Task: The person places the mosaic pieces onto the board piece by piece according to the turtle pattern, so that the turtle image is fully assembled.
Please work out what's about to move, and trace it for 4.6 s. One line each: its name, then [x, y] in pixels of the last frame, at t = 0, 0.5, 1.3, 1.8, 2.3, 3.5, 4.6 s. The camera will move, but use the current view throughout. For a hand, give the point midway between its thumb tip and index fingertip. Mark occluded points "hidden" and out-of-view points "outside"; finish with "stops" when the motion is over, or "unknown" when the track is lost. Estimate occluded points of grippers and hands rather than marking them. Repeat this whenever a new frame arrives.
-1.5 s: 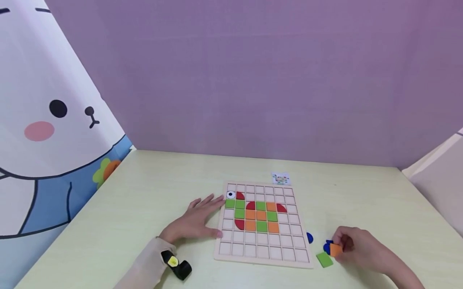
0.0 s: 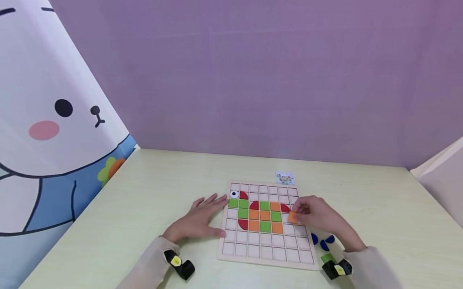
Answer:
right hand: [291, 217] [286, 217] [286, 217] [286, 218] [293, 220] [329, 255] [330, 262]

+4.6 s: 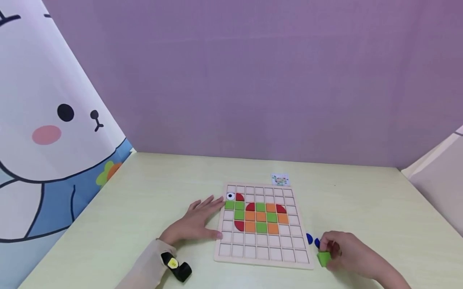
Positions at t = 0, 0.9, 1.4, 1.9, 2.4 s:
green square tile: [324, 258] [307, 238] [292, 229] [286, 228] hidden
right hand: [325, 261] [305, 237] [290, 226] [284, 224] unknown

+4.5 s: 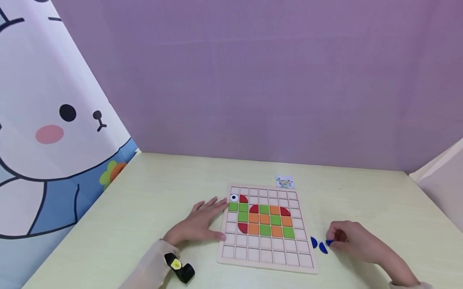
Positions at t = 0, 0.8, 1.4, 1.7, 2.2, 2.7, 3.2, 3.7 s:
blue semicircle tile: [329, 242] [315, 229] [304, 224] [298, 220] stops
right hand: [329, 245] [314, 233] [303, 225] [299, 220] [295, 223] stops

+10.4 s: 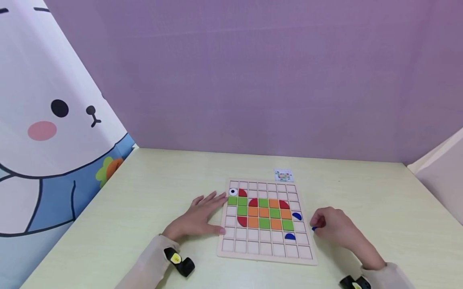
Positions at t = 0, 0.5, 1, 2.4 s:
blue semicircle tile: [315, 228] [312, 227] [302, 224] hidden
right hand: [313, 230] [311, 228] [299, 225] unknown

